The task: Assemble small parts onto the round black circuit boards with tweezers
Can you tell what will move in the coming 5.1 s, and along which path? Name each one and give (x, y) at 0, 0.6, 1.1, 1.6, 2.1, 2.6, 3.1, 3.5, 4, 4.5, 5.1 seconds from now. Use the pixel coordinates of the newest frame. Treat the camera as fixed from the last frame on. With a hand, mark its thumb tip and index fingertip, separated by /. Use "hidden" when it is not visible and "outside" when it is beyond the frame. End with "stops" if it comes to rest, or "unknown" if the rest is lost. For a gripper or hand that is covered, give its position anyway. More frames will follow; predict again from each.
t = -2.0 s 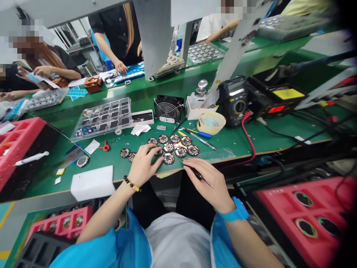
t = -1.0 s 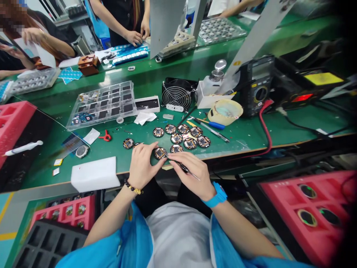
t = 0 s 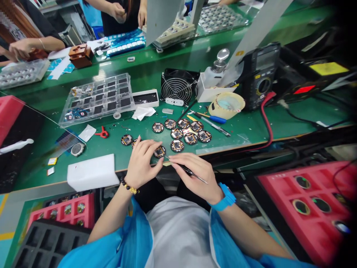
metal tweezers: (189, 171) (186, 168) (173, 162) (183, 159) (204, 163) (214, 163) (225, 160) (214, 160) (205, 158) (197, 162) (194, 162)
round black circuit board: (160, 152) (159, 152) (160, 152) (160, 152) (167, 150) (159, 150) stops
left hand: (162, 157)/(164, 144) (163, 158)/(162, 146) (164, 157)/(163, 146) (166, 157)/(162, 147) (171, 150)/(170, 146) (130, 102)/(129, 104) (146, 110)/(146, 109) (184, 151)/(179, 136) (180, 155)/(182, 137) (181, 155)/(183, 138) (181, 154)/(182, 142)
right hand: (175, 166)/(169, 163) (173, 164)/(166, 162) (173, 164)/(162, 161) (178, 160)/(172, 154) (189, 157)/(185, 152) (199, 158)/(197, 154) (210, 156)/(208, 150) (201, 157)/(197, 152) (192, 154)/(185, 151) (187, 156)/(181, 152) (183, 156)/(179, 154)

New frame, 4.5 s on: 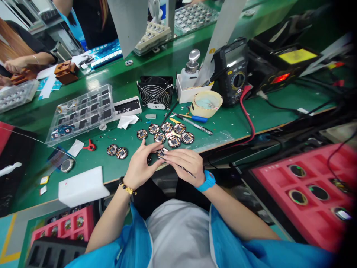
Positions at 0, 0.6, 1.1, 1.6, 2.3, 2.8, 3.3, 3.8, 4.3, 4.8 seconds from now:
metal tweezers: (179, 165) (177, 166) (181, 165) (178, 166) (155, 163) (187, 162) (191, 166) (178, 164) (177, 166) (185, 163)
round black circuit board: (144, 157) (144, 157) (144, 157) (144, 157) (129, 154) stops
round black circuit board: (162, 153) (163, 153) (163, 154) (162, 154) (141, 152) stops
round black circuit board: (142, 134) (142, 134) (142, 134) (142, 134) (142, 134) (139, 133) (161, 155) (161, 154) (160, 154) (162, 156)
left hand: (164, 160)/(163, 143) (164, 159)/(163, 147) (152, 147)/(154, 143) (101, 102)/(101, 101) (131, 157)/(133, 150) (146, 135)/(140, 127) (165, 163)/(163, 143) (165, 158)/(162, 148) (164, 158)/(162, 151) (162, 152)/(162, 153)
right hand: (170, 161)/(162, 157) (167, 161)/(161, 159) (170, 159)/(165, 157) (169, 159)/(164, 156) (149, 160)/(141, 154) (178, 160)/(172, 155) (178, 161)/(172, 160) (170, 160)/(163, 157) (167, 161)/(159, 158) (174, 159)/(168, 155)

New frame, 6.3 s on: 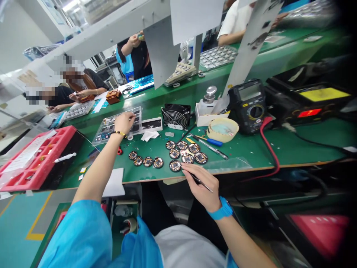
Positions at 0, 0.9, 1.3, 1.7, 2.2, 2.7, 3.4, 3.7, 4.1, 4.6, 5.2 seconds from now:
metal tweezers: (196, 179) (195, 176) (197, 177) (203, 179) stops
round black circuit board: (175, 166) (148, 148) stops
round black circuit board: (175, 153) (175, 153) (175, 153) (176, 164) (176, 166) (176, 167) (176, 165) (176, 164) (175, 165) (175, 165) (158, 147)
left hand: (135, 117)/(136, 118) (151, 151)/(149, 148) (180, 159)/(174, 153) (178, 169)/(174, 165) (180, 171)/(177, 165) (178, 172)/(178, 165) (178, 170)/(177, 163) (179, 165)/(178, 164) (175, 160)/(173, 160) (177, 162)/(177, 162) (163, 144)/(163, 145)
right hand: (186, 172)/(181, 168) (186, 172)/(183, 169) (189, 171)/(184, 168) (192, 174)/(187, 169) (191, 175)/(185, 173) (188, 174)/(184, 173) (191, 175)/(185, 168) (192, 173)/(187, 168) (192, 174)/(188, 169) stops

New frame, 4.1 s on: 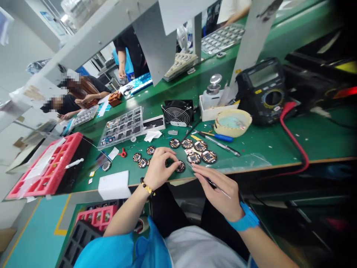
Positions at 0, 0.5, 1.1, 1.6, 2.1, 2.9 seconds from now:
round black circuit board: (180, 167) (180, 166) (161, 149) (148, 137) (162, 150) (162, 150)
left hand: (179, 161)/(177, 162) (181, 163)/(181, 163) (164, 146)/(164, 146) (148, 132)/(148, 133) (161, 148)/(161, 147) (160, 148)/(160, 149)

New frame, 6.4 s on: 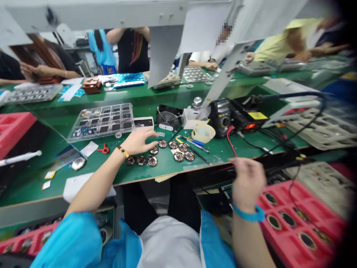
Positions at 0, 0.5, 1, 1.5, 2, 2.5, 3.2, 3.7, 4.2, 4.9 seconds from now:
metal tweezers: (199, 156) (206, 154) (210, 153) (207, 152) (213, 149) (216, 157) (193, 170) (186, 165) (179, 168) (175, 173)
round black circuit board: (162, 144) (162, 144) (162, 144) (162, 144) (163, 144) (163, 161) stops
left hand: (158, 143)/(158, 139) (155, 164)/(157, 153) (146, 164)/(144, 149) (138, 161)/(136, 151) (167, 147)/(166, 144) (169, 166)/(165, 154) (167, 167)/(164, 155) stops

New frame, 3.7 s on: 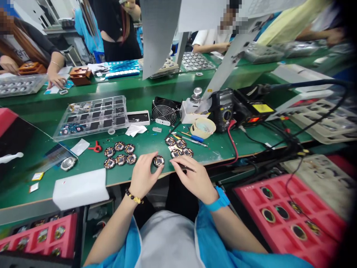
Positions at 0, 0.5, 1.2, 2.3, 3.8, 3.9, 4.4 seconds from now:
metal tweezers: (183, 166) (175, 168) (171, 172) (182, 172) (223, 164) (223, 165) (226, 165)
right hand: (175, 163)/(171, 163) (167, 164)/(162, 163) (163, 167)/(159, 163) (173, 168)/(168, 163) (211, 166)/(208, 162) (211, 165)/(209, 162) (215, 166)/(211, 160)

